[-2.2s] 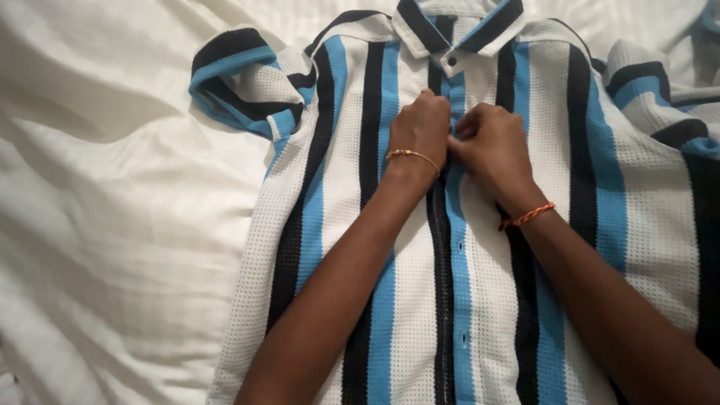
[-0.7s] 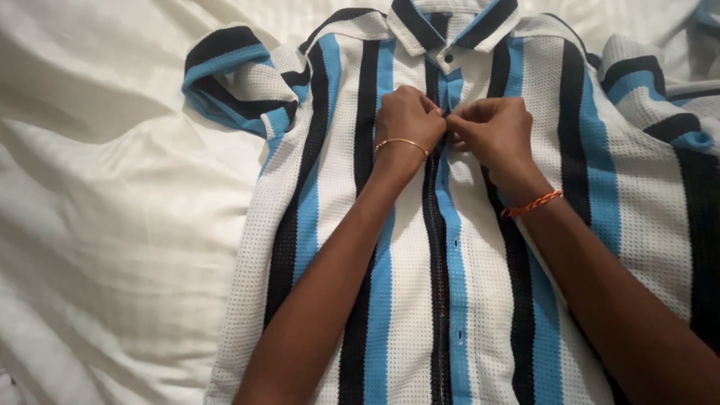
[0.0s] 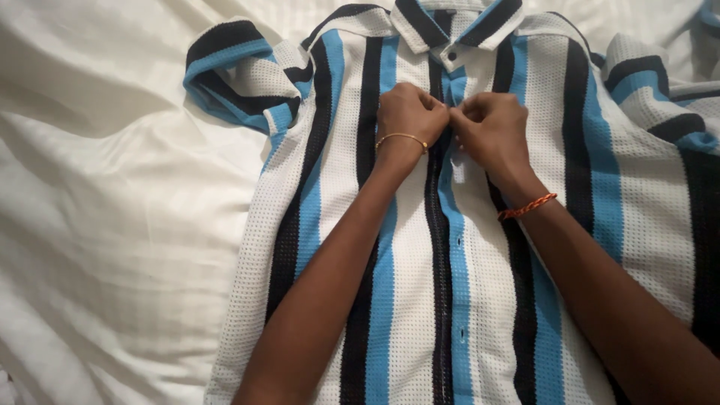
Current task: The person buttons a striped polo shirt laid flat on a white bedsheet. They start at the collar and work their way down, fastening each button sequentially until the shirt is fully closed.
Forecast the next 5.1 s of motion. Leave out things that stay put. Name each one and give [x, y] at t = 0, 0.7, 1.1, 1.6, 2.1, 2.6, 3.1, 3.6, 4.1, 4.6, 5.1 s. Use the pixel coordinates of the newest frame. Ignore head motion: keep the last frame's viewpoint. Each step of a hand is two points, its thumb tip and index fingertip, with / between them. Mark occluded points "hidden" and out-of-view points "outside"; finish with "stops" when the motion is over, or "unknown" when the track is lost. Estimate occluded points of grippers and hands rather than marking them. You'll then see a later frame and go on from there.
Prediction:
left hand: [441, 105]/[439, 105] [440, 104]/[438, 105] [439, 104]/[436, 106] [444, 104]/[440, 106] [444, 105]/[439, 106] [446, 103]/[439, 110] [442, 103]/[436, 107] [453, 98]/[439, 105] [443, 95]/[438, 98] [445, 111]/[433, 77] [445, 106]/[428, 72]
right hand: [452, 110]/[454, 115] [461, 109]/[465, 77] [455, 105]/[467, 96] [454, 112]/[460, 117] [454, 114]/[458, 113] [456, 109]/[452, 114] [456, 113]/[452, 118] [450, 106]/[447, 117] stops

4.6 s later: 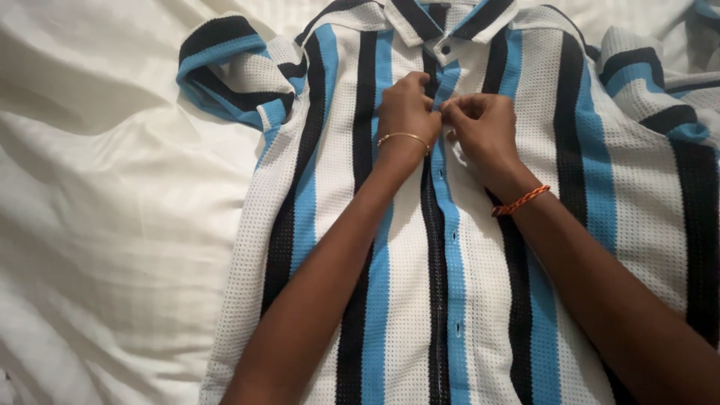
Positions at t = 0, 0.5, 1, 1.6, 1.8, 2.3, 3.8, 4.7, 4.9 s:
white, blue and black striped shirt: [451, 216] [453, 216] [453, 218] [450, 217] [453, 217] [454, 216] [461, 218] [433, 208] [435, 216]
left hand: [440, 109]/[427, 75] [440, 104]/[422, 70] [442, 102]/[422, 64] [446, 101]/[424, 73] [440, 106]/[425, 76] [442, 103]/[424, 75] [429, 25]/[385, 13] [420, 69]/[391, 17] [414, 111]/[399, 76]
right hand: [444, 104]/[444, 109] [446, 107]/[444, 110] [446, 107]/[447, 115] [442, 107]/[447, 112] [440, 107]/[447, 110] [448, 103]/[452, 102] [507, 14]/[503, 4] [431, 57]/[467, 9] [414, 108]/[435, 63]

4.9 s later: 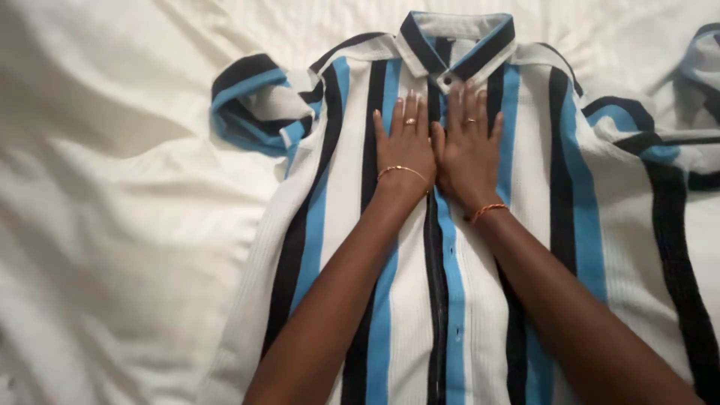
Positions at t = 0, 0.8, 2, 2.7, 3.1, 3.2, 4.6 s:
white, blue and black striped shirt: [452, 234] [449, 225] [434, 219] [439, 201] [444, 171] [444, 172] [446, 159]
left hand: [434, 131]/[421, 98] [431, 157]/[431, 111] [427, 210]/[421, 204] [428, 206]/[423, 202] [432, 209]/[424, 194] [433, 213]/[428, 200] [395, 168]/[399, 150]
right hand: [435, 128]/[457, 87] [424, 212]/[434, 173] [432, 222]/[446, 220] [437, 220]/[448, 227] [446, 228]/[459, 227] [447, 229]/[458, 227] [445, 173]/[451, 170]

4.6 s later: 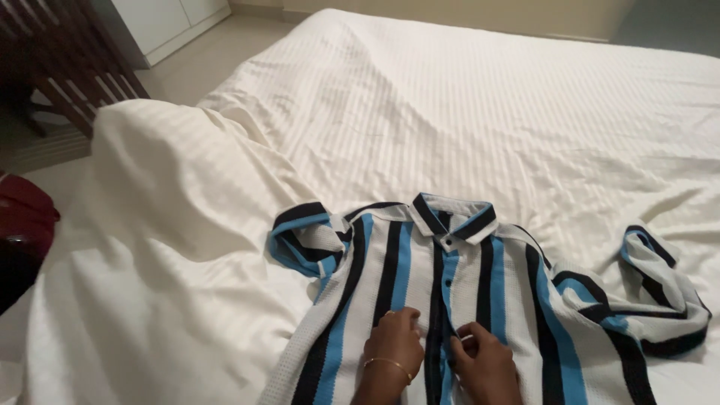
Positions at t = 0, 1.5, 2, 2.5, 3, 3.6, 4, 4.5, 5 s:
white, blue and black striped shirt: [454, 328] [448, 384] [448, 380] [447, 379] [447, 383] [447, 382] [446, 379] [445, 384] [453, 394]
left hand: [413, 332]/[416, 317] [433, 331]/[427, 315] [442, 324]/[427, 315] [436, 330]/[428, 312] [435, 334]/[424, 298] [431, 332]/[423, 298] [433, 333]/[426, 297] [436, 332]/[427, 302] [441, 328]/[422, 300]
right hand: [453, 340]/[458, 337] [443, 335]/[444, 337] [445, 337]/[445, 333] [443, 339]/[444, 335] [443, 341]/[442, 337] [443, 339]/[444, 338] [441, 343]/[446, 341] [443, 349]/[444, 339] [443, 337]/[451, 342]

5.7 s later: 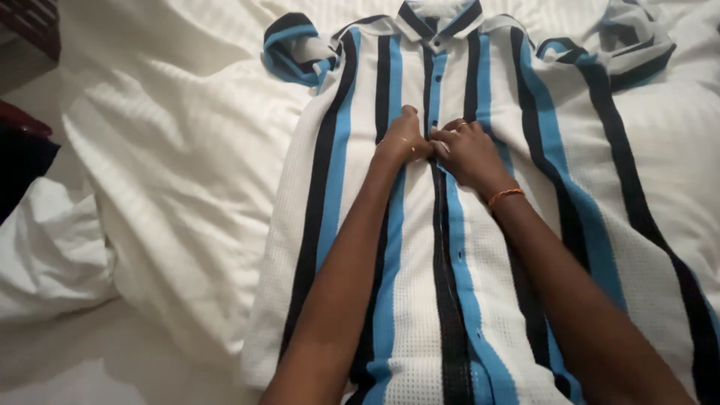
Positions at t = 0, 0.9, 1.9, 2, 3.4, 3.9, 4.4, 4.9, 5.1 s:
left hand: [436, 148]/[411, 111] [433, 156]/[422, 154] [444, 151]/[441, 141] [446, 152]/[437, 138] [444, 155]/[427, 135] [443, 154]/[424, 128] [447, 153]/[422, 126] stops
right hand: [435, 145]/[431, 135] [444, 165]/[445, 164] [447, 158]/[457, 154] [448, 159]/[458, 156] [450, 160]/[450, 154] [451, 158]/[455, 156] [451, 155]/[454, 157] [449, 158]/[451, 152] [447, 163]/[449, 157]

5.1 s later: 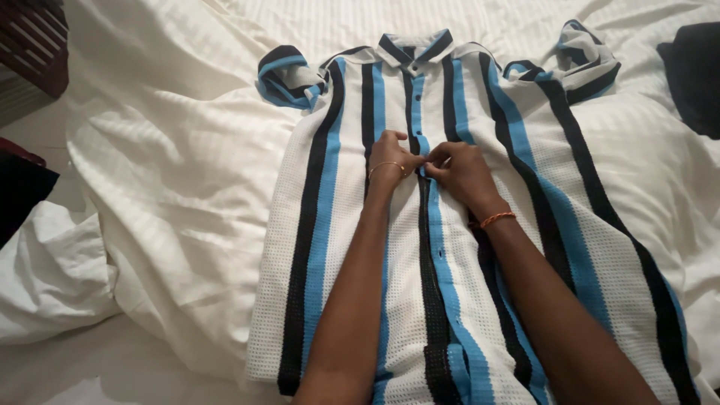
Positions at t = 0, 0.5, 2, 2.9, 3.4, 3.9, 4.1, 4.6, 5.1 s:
white, blue and black striped shirt: [434, 185] [434, 185] [428, 188] [426, 189] [423, 165] [421, 165] [423, 168] [423, 177] [423, 181]
left hand: [426, 159]/[401, 137] [427, 158]/[405, 137] [420, 165]/[408, 147] [416, 222]/[411, 193] [421, 278]/[423, 271] [409, 196]/[403, 185] [421, 200]/[409, 200] [422, 212]/[422, 204] [426, 211]/[420, 200]
right hand: [427, 167]/[429, 162] [423, 162]/[437, 160] [415, 219]/[430, 177] [416, 223]/[432, 205] [416, 221]/[437, 208] [428, 205]/[440, 201] [434, 202]/[438, 199] [431, 208]/[434, 206] [430, 209]/[436, 205]

